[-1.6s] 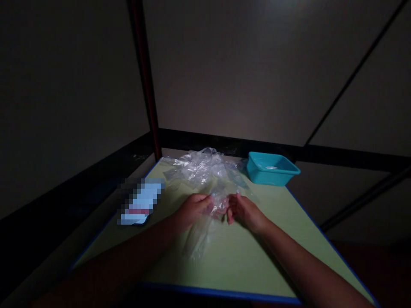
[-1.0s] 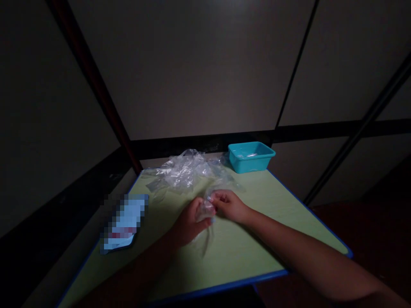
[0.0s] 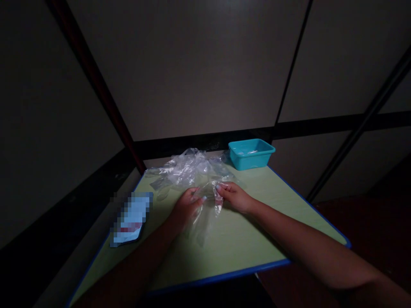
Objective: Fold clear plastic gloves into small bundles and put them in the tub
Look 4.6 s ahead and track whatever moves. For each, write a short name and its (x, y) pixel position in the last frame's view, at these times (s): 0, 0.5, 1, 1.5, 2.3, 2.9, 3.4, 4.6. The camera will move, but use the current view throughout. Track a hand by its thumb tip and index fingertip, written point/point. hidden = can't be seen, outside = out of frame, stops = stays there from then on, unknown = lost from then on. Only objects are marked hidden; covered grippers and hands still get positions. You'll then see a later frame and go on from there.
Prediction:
clear plastic glove: (207, 209) (202, 203) (208, 205) (206, 209) (201, 205) (206, 195) (210, 190) (210, 215)
left hand: (205, 197)/(201, 192) (189, 182)/(201, 181) (196, 189)/(206, 181) (194, 190)/(209, 186) (180, 181)/(195, 175) (178, 182)/(191, 177) (182, 185)/(185, 183) (198, 194)/(195, 191)
right hand: (217, 188)/(219, 199) (218, 179)/(219, 174) (219, 180)/(217, 188) (220, 191)/(213, 188) (215, 196)/(215, 183) (224, 188)/(223, 177) (232, 177)/(232, 173) (223, 180)/(225, 189)

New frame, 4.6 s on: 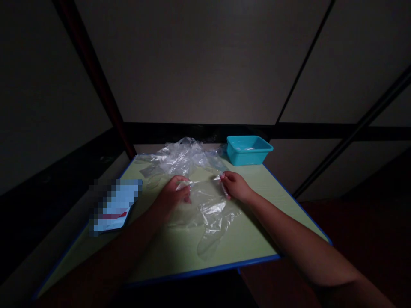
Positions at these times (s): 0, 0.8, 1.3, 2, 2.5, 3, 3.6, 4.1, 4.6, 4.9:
left hand: (192, 186)/(188, 182) (187, 183)/(183, 168) (196, 231)/(199, 192) (186, 183)/(183, 175) (196, 215)/(188, 206) (195, 227)/(189, 212) (194, 214)/(180, 207) (197, 201)/(184, 207) (206, 222)/(203, 220) (209, 231)/(208, 221)
right hand: (218, 174)/(219, 183) (226, 175)/(226, 174) (212, 228)/(200, 193) (216, 227)/(205, 190) unknown

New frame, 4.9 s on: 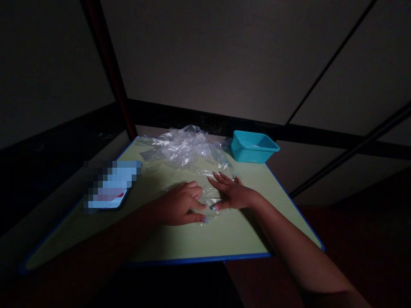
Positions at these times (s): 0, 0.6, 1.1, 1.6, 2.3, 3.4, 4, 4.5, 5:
clear plastic glove: (205, 197) (204, 197) (203, 198) (203, 189) (200, 190) (200, 193) (200, 191) (201, 201) (200, 202)
left hand: (206, 222)/(206, 212) (203, 198)/(200, 202) (203, 221)/(210, 200) (198, 195)/(202, 178) (179, 170)/(178, 182) (194, 196)/(184, 194) (187, 168)/(185, 168) (196, 207)/(204, 180) (193, 203)/(199, 181)
right hand: (213, 212)/(209, 178) (210, 197)/(208, 177) (211, 195)/(209, 177) (213, 191)/(209, 177) (211, 195)/(209, 177) (210, 202)/(209, 176) (210, 213)/(208, 177) (208, 214)/(205, 177) (203, 218)/(198, 181)

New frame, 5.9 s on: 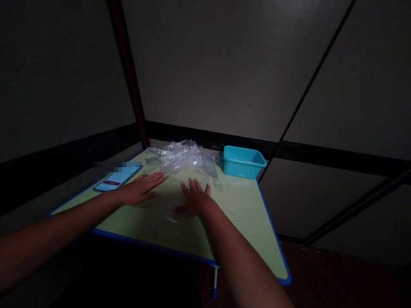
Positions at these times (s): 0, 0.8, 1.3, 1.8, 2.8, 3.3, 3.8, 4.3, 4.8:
clear plastic glove: (168, 202) (177, 204) (176, 203) (179, 202) (174, 197) (168, 200) (164, 195) stops
left hand: (157, 194)/(165, 178) (172, 214)/(180, 190) (174, 213)/(181, 189) (171, 214)/(180, 191) (170, 180)/(175, 174) (173, 191)/(167, 191) (173, 183)/(166, 187) stops
right hand: (171, 211)/(182, 182) (178, 210)/(185, 180) (200, 184)/(205, 173) (204, 179)/(206, 173) (201, 177)/(201, 180) (186, 181)/(190, 192) (167, 238)/(153, 225) (174, 242)/(161, 217) (175, 230)/(166, 216)

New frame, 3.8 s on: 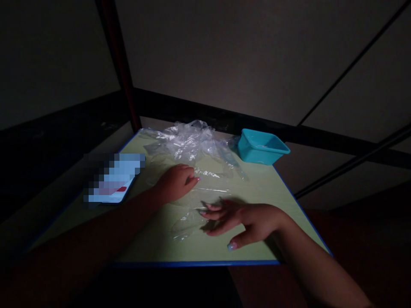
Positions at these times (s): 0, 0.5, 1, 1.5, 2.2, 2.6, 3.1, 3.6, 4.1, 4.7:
left hand: (197, 179)/(190, 183) (198, 179)/(189, 185) (198, 181)/(189, 186) (199, 181)/(189, 187) (201, 173)/(201, 185) (201, 173)/(203, 190) (196, 164)/(200, 182) (176, 152)/(184, 163) (203, 181)/(198, 188) (205, 196)/(199, 199)
right hand: (232, 256)/(205, 241) (235, 254)/(206, 226) (232, 241)/(210, 223) (225, 239)/(203, 219) (221, 206)/(207, 205) (215, 223)/(201, 215) (216, 216)/(202, 205) (218, 199)/(208, 189) (229, 178)/(221, 177) (224, 185)/(219, 191)

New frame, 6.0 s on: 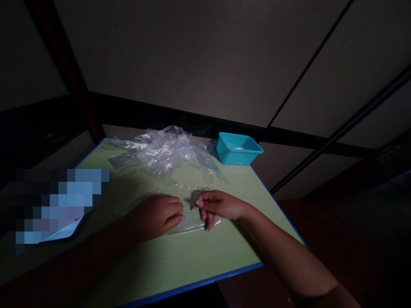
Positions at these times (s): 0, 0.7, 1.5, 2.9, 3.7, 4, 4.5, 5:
clear plastic glove: (184, 213) (182, 213) (177, 214) (170, 214) (178, 214) stops
left hand: (181, 216)/(175, 221) (171, 191)/(170, 177) (156, 186)/(165, 171) (157, 178)/(163, 185) (177, 195)/(181, 178) (179, 208)/(179, 185) (177, 202)/(176, 182) (168, 181)/(167, 164)
right hand: (194, 204)/(196, 211) (198, 198)/(192, 193) (194, 207)/(186, 198) (194, 223)/(182, 198) (193, 230)/(186, 188) (195, 225)/(190, 188) (199, 222)/(195, 189) (205, 193)/(205, 169)

